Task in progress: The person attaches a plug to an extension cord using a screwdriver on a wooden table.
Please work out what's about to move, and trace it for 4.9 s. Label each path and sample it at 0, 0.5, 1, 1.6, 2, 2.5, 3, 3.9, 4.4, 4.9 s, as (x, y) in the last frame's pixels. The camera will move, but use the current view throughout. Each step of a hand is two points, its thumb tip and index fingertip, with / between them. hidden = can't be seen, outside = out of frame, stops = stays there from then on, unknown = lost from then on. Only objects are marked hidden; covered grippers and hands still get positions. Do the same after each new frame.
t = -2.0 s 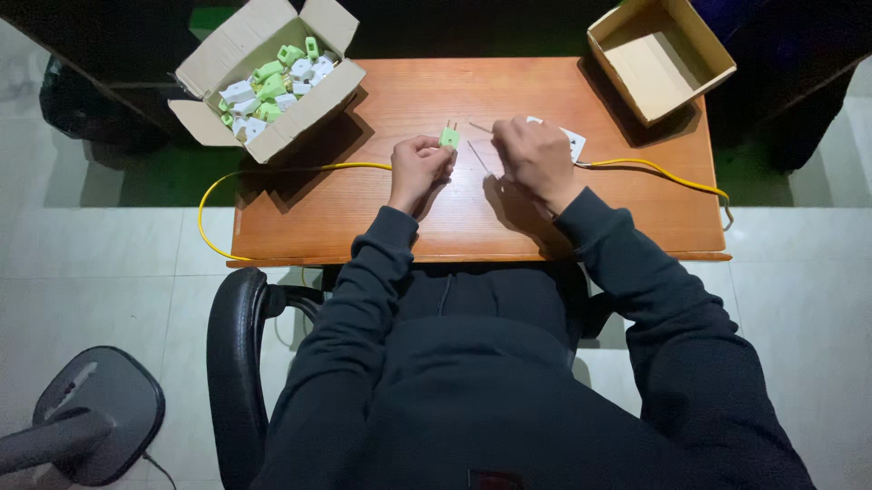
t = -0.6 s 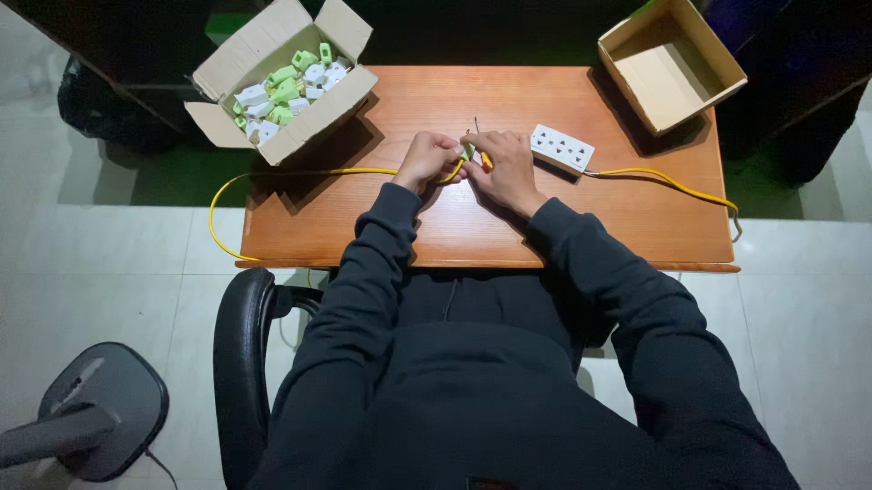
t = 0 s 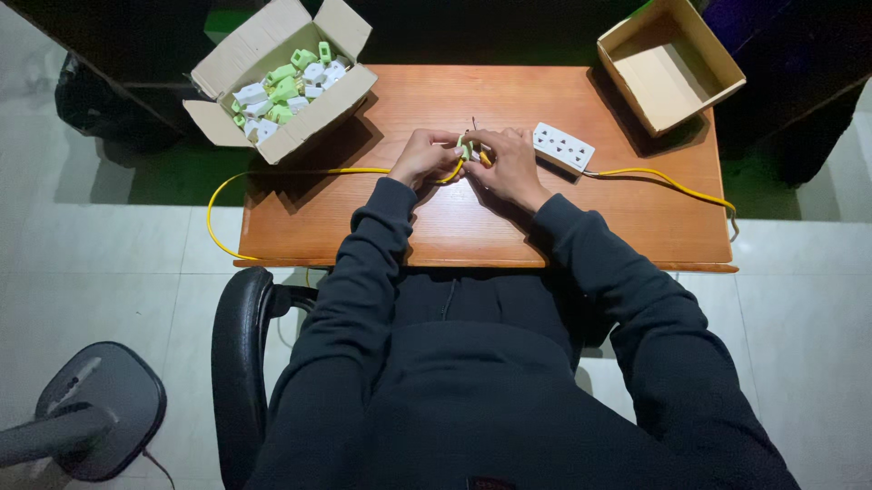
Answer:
yellow-handled screwdriver: (484, 155) (484, 155) (484, 155) (484, 155) (484, 155) (484, 155) (484, 155) (484, 155) (487, 141) (492, 128)
green plug body half: (463, 147) (456, 141) (446, 145) (450, 149) (450, 149) (446, 144) (450, 152) (451, 138) stops
left hand: (465, 148)/(465, 138) (457, 145)/(457, 134) (465, 169)/(454, 118) (467, 171)/(460, 119) (464, 173)/(459, 116) (451, 158)/(434, 109) (465, 172)/(461, 125) (466, 156)/(470, 150) (455, 147)/(456, 143) (453, 147)/(456, 147)
right hand: (463, 169)/(462, 140) (471, 167)/(467, 146) (474, 165)/(467, 132) (470, 164)/(463, 143) (477, 154)/(466, 135) (477, 166)/(476, 155) (478, 149)/(471, 122) (475, 151)/(468, 141) (501, 172)/(505, 162) (511, 123)/(508, 129)

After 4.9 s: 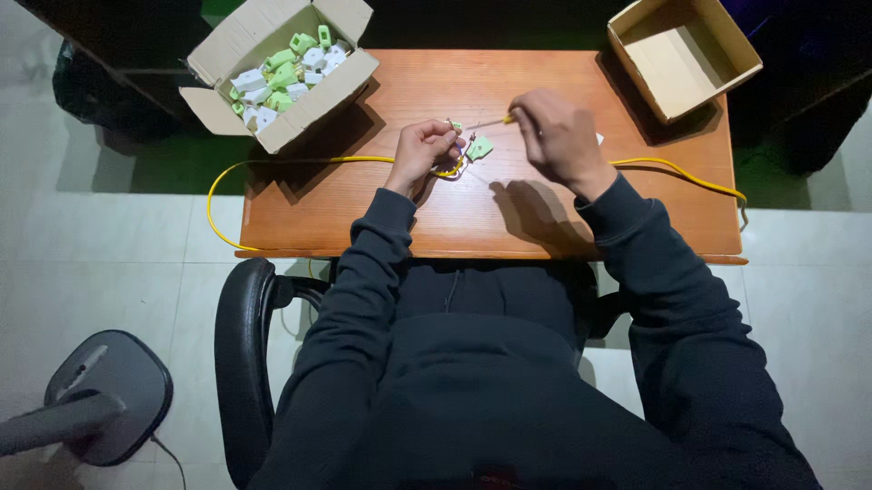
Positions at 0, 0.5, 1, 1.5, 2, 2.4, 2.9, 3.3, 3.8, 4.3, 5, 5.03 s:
yellow-handled screwdriver: (501, 121) (488, 132) (487, 133) stops
right hand: (516, 110)/(513, 116) (499, 126)/(496, 124) (496, 130)/(494, 126) (485, 138)/(480, 130) (481, 147)/(484, 132) (489, 134)/(482, 129) (489, 140)/(498, 142) (489, 140)/(497, 145) (482, 138)/(494, 145) (485, 142)/(493, 133) (489, 141)/(487, 126) (490, 138)/(486, 125)

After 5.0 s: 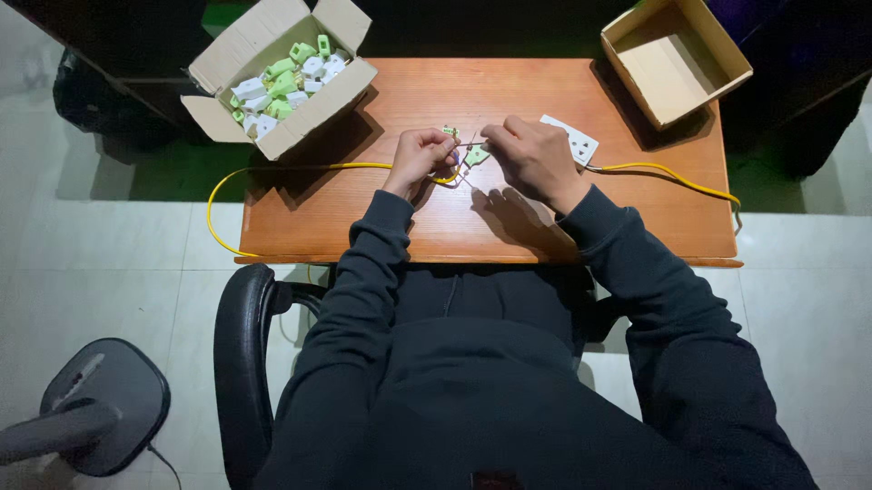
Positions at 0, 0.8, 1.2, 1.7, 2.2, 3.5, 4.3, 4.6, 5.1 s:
yellow-handled screwdriver: (480, 143) (491, 130) (476, 124) (470, 134) hidden (473, 130) (477, 132) (478, 133) (494, 125)
left hand: (453, 139)/(454, 138) (452, 139)/(454, 136) (454, 141)/(456, 137) (455, 144)/(464, 141) (455, 147)/(463, 135) (445, 171)/(449, 164) (464, 175)/(464, 156) (461, 165)/(461, 149) (451, 149)/(453, 139)
right hand: (487, 144)/(484, 132) (495, 129)/(493, 128) (486, 128)/(489, 131) (482, 123)/(469, 117) (466, 123)/(471, 135) (492, 157)/(490, 155) (505, 145)/(499, 140) (498, 145)/(496, 138) (510, 121)/(505, 111)

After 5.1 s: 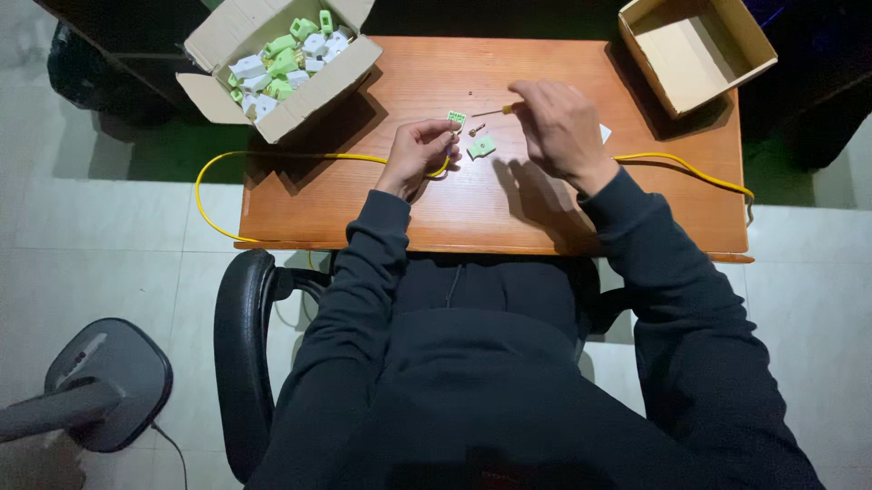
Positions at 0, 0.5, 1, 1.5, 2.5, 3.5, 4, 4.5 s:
yellow-handled screwdriver: (501, 110) (488, 133) (487, 134) (490, 136) (479, 145) (481, 147) (489, 142) (503, 128)
right hand: (518, 107)/(513, 96) (502, 129)/(502, 130) (497, 132)/(500, 132) (498, 134)/(499, 131) (492, 145)/(479, 140) (476, 167)/(474, 135) (493, 140)/(487, 125) (502, 132)/(501, 118)

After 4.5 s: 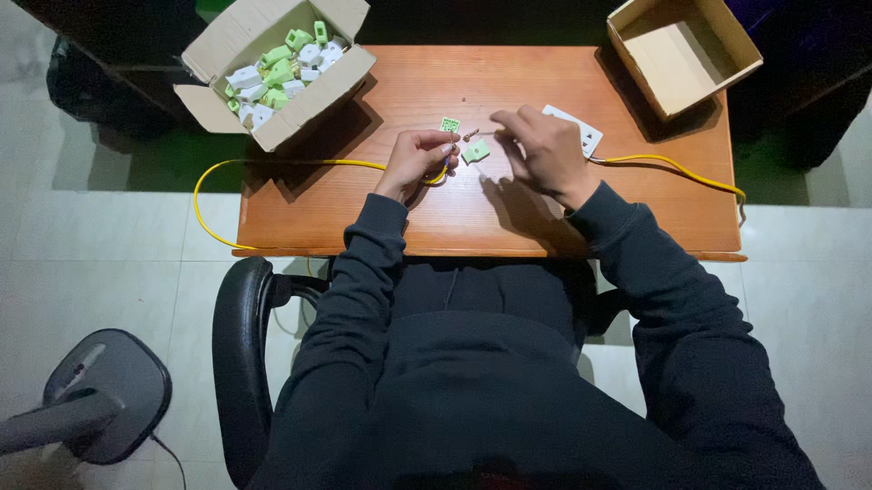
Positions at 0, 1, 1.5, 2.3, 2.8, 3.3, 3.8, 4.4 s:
brass plug pin: (455, 143) (465, 156) stops
left hand: (453, 146)/(457, 136) (462, 164)/(467, 129) (463, 164)/(460, 125) (461, 171)/(457, 121) (462, 170)/(455, 122) (462, 168)/(452, 122) (464, 170)/(455, 125) (462, 160)/(460, 150)
right hand: (495, 136)/(494, 122) (466, 156)/(474, 148) (490, 163)/(499, 162) (475, 164)/(473, 161) (469, 164)/(470, 159) (463, 161)/(471, 161) (465, 167)/(466, 160) (472, 157)/(478, 161)

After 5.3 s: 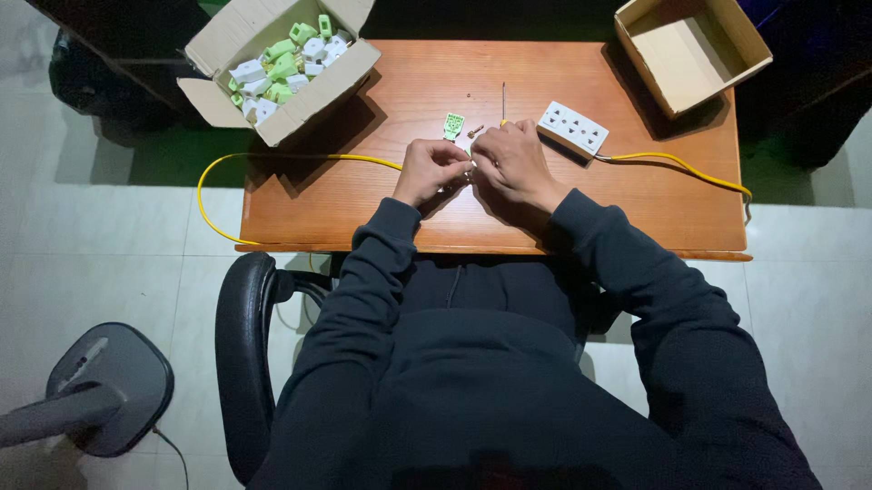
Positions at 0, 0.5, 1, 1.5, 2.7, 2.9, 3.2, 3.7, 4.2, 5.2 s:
yellow extension cord: (356, 157) (356, 157) (354, 155) (353, 152) (357, 119) (369, 116) stops
left hand: (474, 167)/(473, 157) (468, 168)/(472, 161) (464, 167)/(462, 157) (476, 137)/(473, 123) (422, 104)/(424, 91) (468, 136)/(469, 121) (477, 133)/(478, 129) (470, 138)/(465, 120) (467, 132)/(460, 132) (467, 135)/(465, 126)
right hand: (473, 155)/(476, 156) (473, 157)/(481, 154) (496, 144)/(495, 138) (504, 148)/(507, 144) (500, 155)/(506, 142) (501, 155)/(506, 142) (503, 156)/(507, 142) (502, 158)/(507, 143) (503, 157)/(507, 143) (509, 141)/(507, 132)

